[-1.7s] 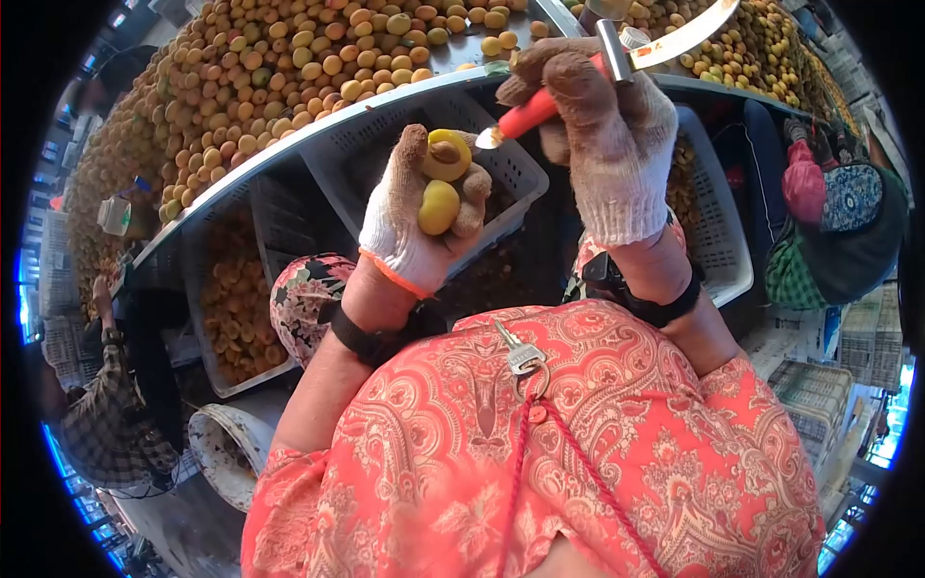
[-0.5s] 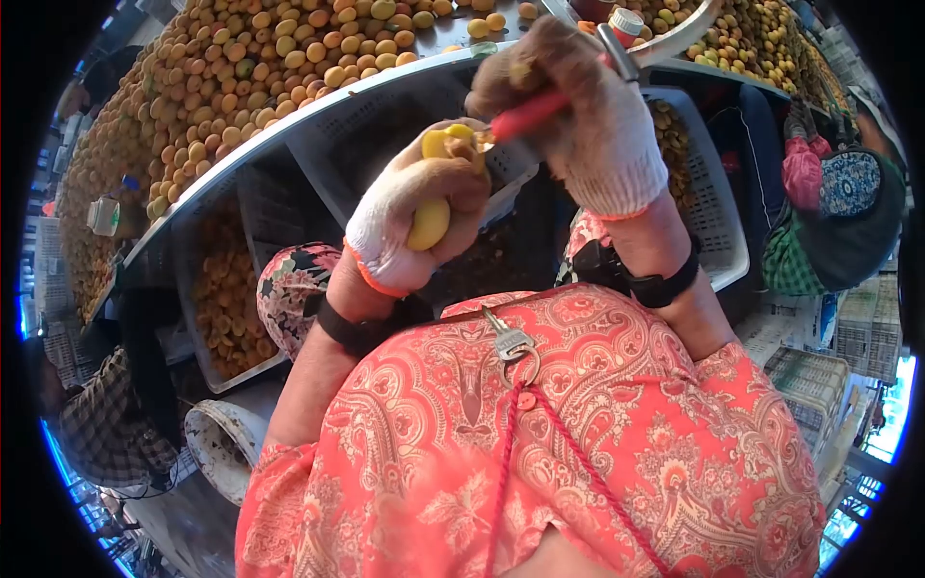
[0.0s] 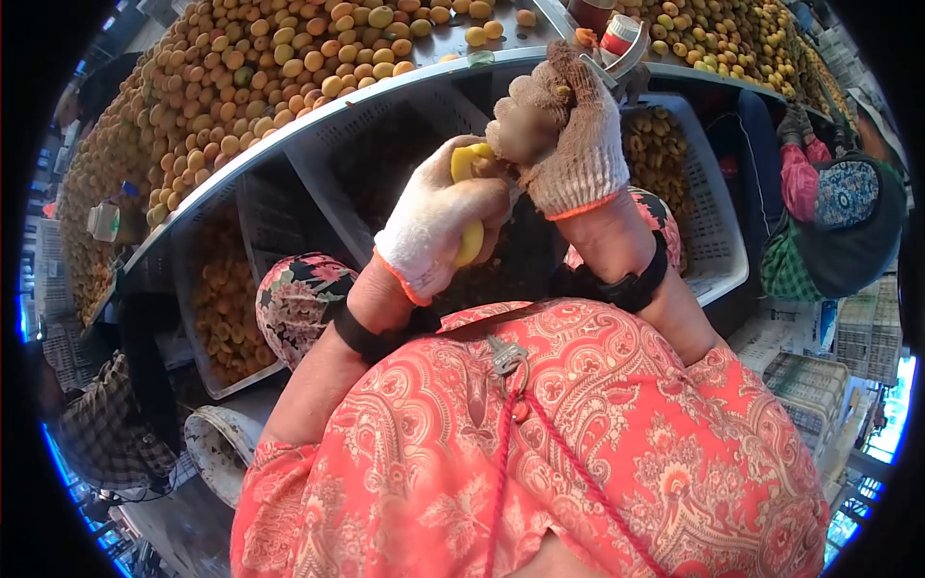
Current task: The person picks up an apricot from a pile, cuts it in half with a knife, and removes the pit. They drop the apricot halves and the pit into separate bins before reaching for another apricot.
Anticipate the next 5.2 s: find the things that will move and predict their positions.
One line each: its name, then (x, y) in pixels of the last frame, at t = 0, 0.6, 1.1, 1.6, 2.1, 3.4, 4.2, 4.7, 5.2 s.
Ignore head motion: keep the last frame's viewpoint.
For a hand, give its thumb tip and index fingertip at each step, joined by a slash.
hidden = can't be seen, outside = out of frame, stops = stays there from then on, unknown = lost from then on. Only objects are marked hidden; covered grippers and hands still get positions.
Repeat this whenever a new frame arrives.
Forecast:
red-handled curved knife: (607, 75) (576, 94) (499, 127) (424, 176) (446, 131) (512, 120) (421, 152) (418, 158) (418, 162)
yellow apricot halves: (471, 181) (479, 168) (431, 199) (413, 255) (208, 230) hidden hidden hidden hidden
pale yellow apricot: hidden hidden hidden hidden hidden hidden (348, 117) (342, 117) (362, 103)
left hand: (504, 190)/(508, 161) (494, 186)/(495, 155) (435, 153)/(457, 168) (398, 157)/(430, 156) (208, 222)/(209, 215) (381, 24)/(391, 8) (371, 151)/(363, 76) (375, 151)/(355, 79) (355, 113)/(380, 79)
right hand: (562, 39)/(575, 105) (528, 73)/(551, 111) (470, 159)/(474, 110) (406, 202)/(398, 175) (425, 153)/(438, 155) (507, 139)/(513, 135) (415, 178)/(437, 187) (408, 187)/(432, 200) (404, 182)/(419, 181)

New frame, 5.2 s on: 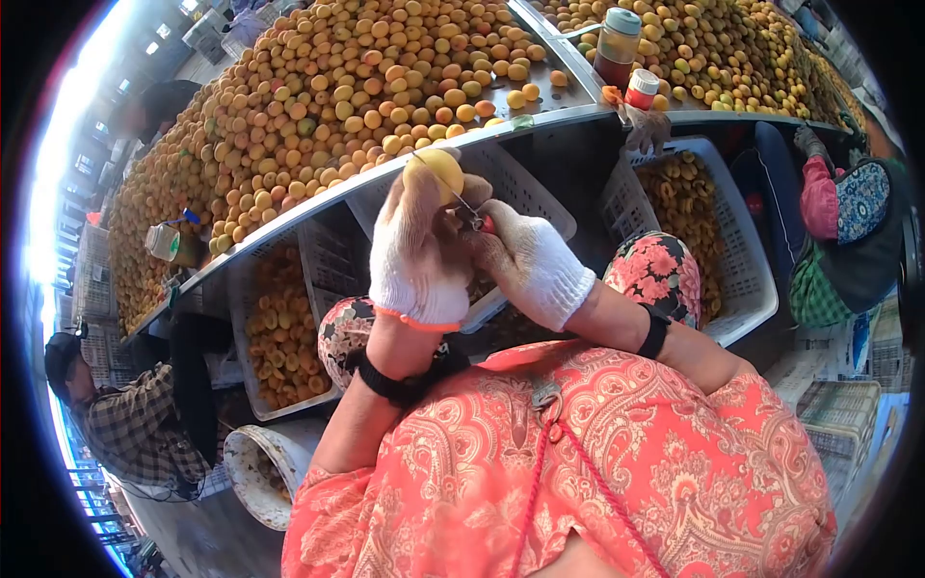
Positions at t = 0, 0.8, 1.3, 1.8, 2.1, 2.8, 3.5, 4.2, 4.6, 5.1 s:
red-handled curved knife: (477, 220) (489, 206) (488, 206) (537, 142) (514, 152) (526, 140) (480, 192) (619, 110) (607, 160) (641, 164)
pale yellow apricot: (437, 175) (455, 160) (428, 174) (512, 183) hidden hidden hidden (467, 223) (461, 236) (486, 243)
left hand: (433, 183)/(447, 155) (427, 154)/(452, 144) (403, 161)/(450, 169) (522, 195)/(507, 147) (484, 168)/(517, 170) (495, 181)/(513, 196) (460, 181)/(512, 184) (447, 184)/(489, 186) (441, 193)/(484, 197) (486, 213)/(496, 197)
right hand: (467, 236)/(477, 234) (481, 224)/(490, 221) (488, 223)/(501, 214) (514, 157)/(510, 160) (497, 164)/(508, 177) (508, 152)/(521, 164) (484, 199)/(509, 191) (575, 118)/(560, 119) (522, 149)/(515, 151) (587, 121)/(579, 180)

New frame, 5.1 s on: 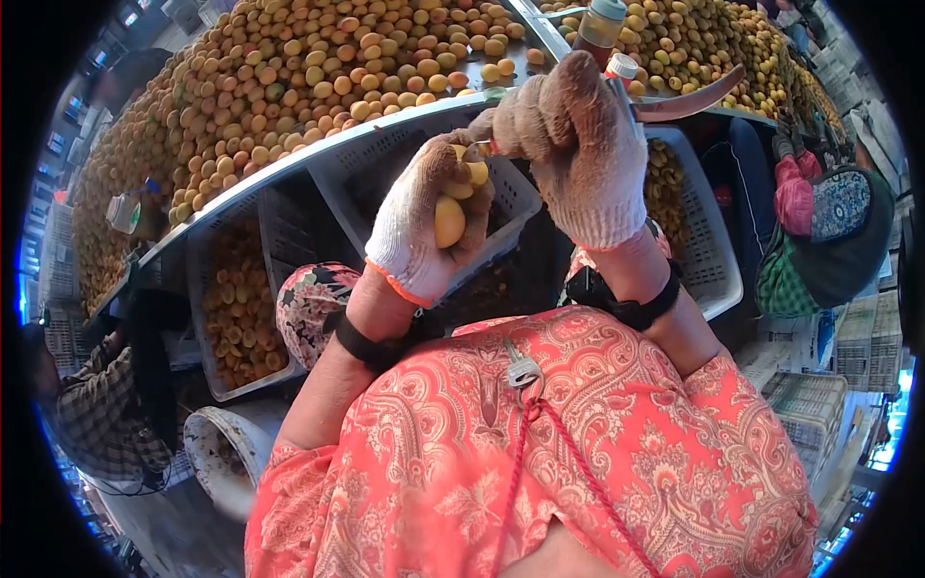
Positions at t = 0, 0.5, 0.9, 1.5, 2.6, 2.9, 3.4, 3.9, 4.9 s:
red-handled curved knife: (624, 111) (630, 110) (627, 104) (606, 109) (470, 183) (476, 145) (497, 138) (526, 143) (482, 147)
pale yellow apricot: (454, 197) (466, 201) (475, 208) (496, 185) (427, 250) (300, 228) hidden hidden hidden
left hand: (457, 164)/(466, 151) (463, 154)/(471, 145) (479, 172)/(480, 148) (509, 197)/(500, 163) (407, 157)/(449, 191) (279, 187)/(297, 191) (227, 146)/(227, 147) (424, 64)/(439, 56) (438, 117)/(447, 86)
right hand: (572, 65)/(559, 125) (588, 62)/(570, 134) (579, 56)/(577, 119) (558, 81)/(561, 116) (450, 200)/(441, 188) (446, 156)/(447, 167) (481, 147)/(480, 152) (517, 157)/(518, 162) (471, 160)/(476, 173)

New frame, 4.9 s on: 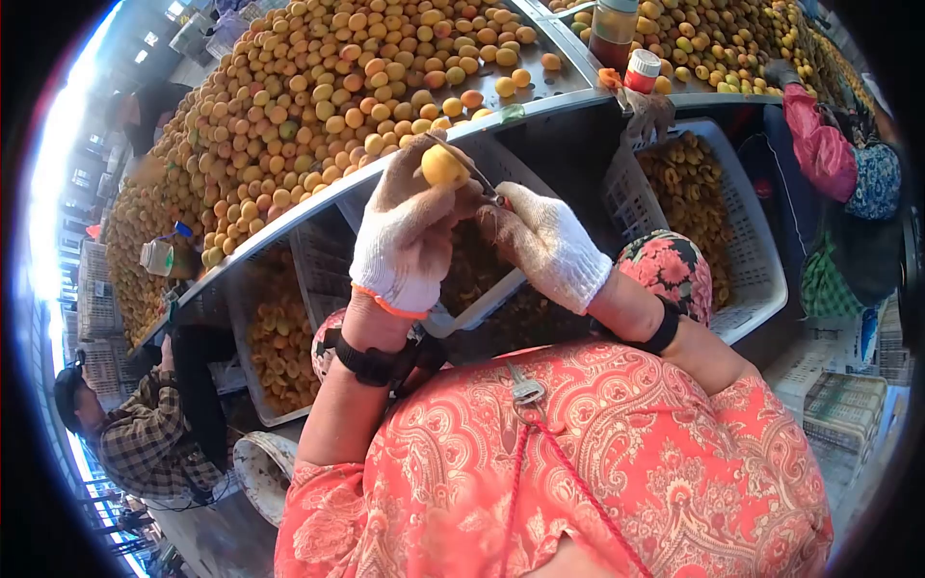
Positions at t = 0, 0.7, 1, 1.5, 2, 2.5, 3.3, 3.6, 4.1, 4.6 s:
red-handled curved knife: (494, 198) (481, 217) (488, 218) (492, 200) (498, 206) (496, 208) (507, 147) (486, 159) (553, 117) (506, 136)
orange apricot: (444, 166) (424, 181) (441, 183) (459, 163) (466, 172) (463, 168) hidden hidden (494, 194) (483, 222)
left hand: (436, 181)/(445, 135) (409, 187)/(426, 160) (429, 185)/(447, 166) (425, 157)/(454, 147) (448, 165)/(480, 164) (435, 158)/(466, 155) (484, 191)/(486, 157) (461, 184)/(501, 190) (444, 169)/(492, 180) (489, 190)/(492, 189)
right hand: (483, 216)/(492, 225) (470, 240)/(484, 233) (479, 238)/(481, 216) (484, 221)/(494, 204) (492, 222)/(494, 191) (488, 226)/(502, 216) (485, 161)/(494, 182) (473, 178)/(484, 184) (513, 143)/(510, 155) (487, 157)/(486, 166)

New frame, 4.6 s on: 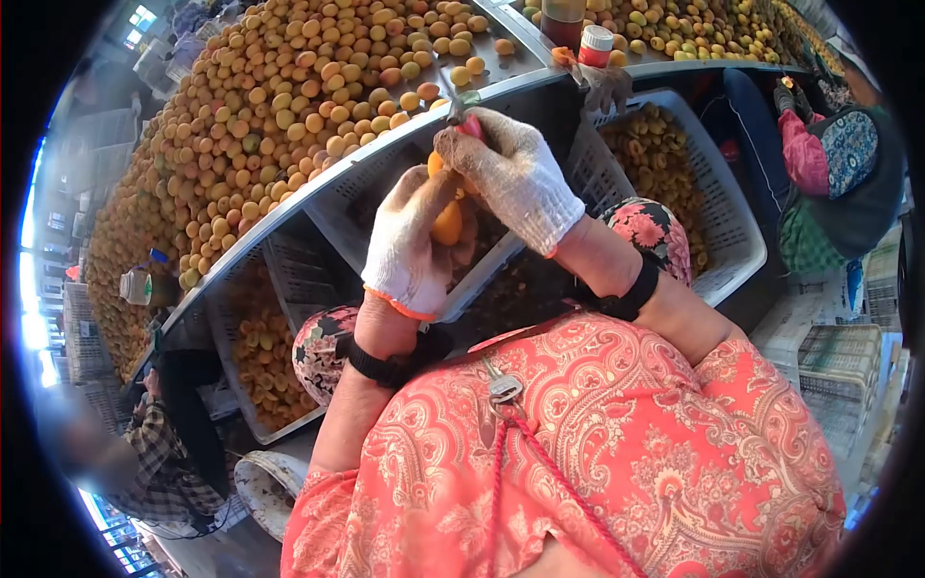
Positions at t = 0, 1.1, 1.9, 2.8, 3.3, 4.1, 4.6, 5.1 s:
red-handled curved knife: (460, 116) (601, 60) (543, 88) (459, 158) (346, 280) (404, 208) (461, 170) (531, 138)
orange apricot: (445, 202) (475, 208) hidden (243, 332) (339, 307) (233, 330) hidden hidden
left hand: (448, 170)/(452, 170) (503, 211)/(489, 176) (502, 211)/(489, 176) (226, 309)/(238, 296) (310, 259)/(337, 265) (216, 334)/(226, 328) (319, 128)/(326, 124) (395, 84)/(397, 67)
right hand: (442, 138)/(443, 147) (528, 54)/(546, 112) (492, 80)/(509, 121) (442, 180)/(448, 184) (365, 287)/(332, 271) (401, 236)/(413, 236) (459, 196)/(467, 178) (521, 157)/(527, 158)

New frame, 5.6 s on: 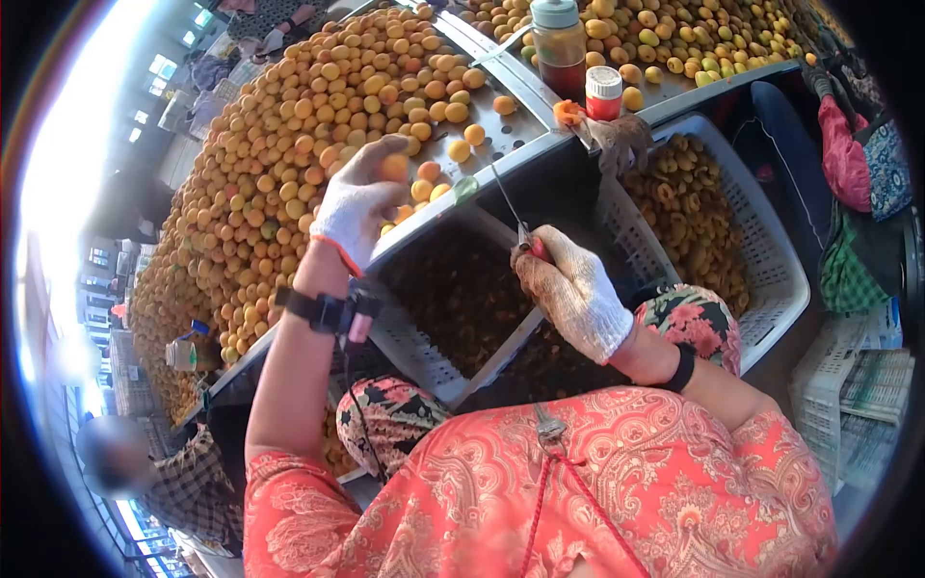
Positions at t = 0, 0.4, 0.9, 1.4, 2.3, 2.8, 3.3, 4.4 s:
red-handled curved knife: (526, 240) (467, 334) (451, 355) (449, 366) (445, 371) (438, 363) (449, 364) (419, 307)
orange apricot with red blush: (395, 168) (401, 320) (372, 333) (367, 340) (373, 343) (376, 340) (408, 333) (420, 356)
left hand: (404, 192)/(404, 147) (401, 349)/(402, 281) (387, 365)/(355, 289) (373, 364)/(360, 299) (376, 353)/(360, 310) (369, 351)/(404, 325) (390, 343)/(410, 316) (425, 358)/(417, 307)
right hand: (521, 266)/(520, 268) (466, 358)/(480, 358) (445, 384)/(468, 378) (443, 393)/(467, 383) (437, 395)/(454, 390) (444, 386)/(448, 370) (442, 387)/(453, 371) (402, 356)/(433, 328)

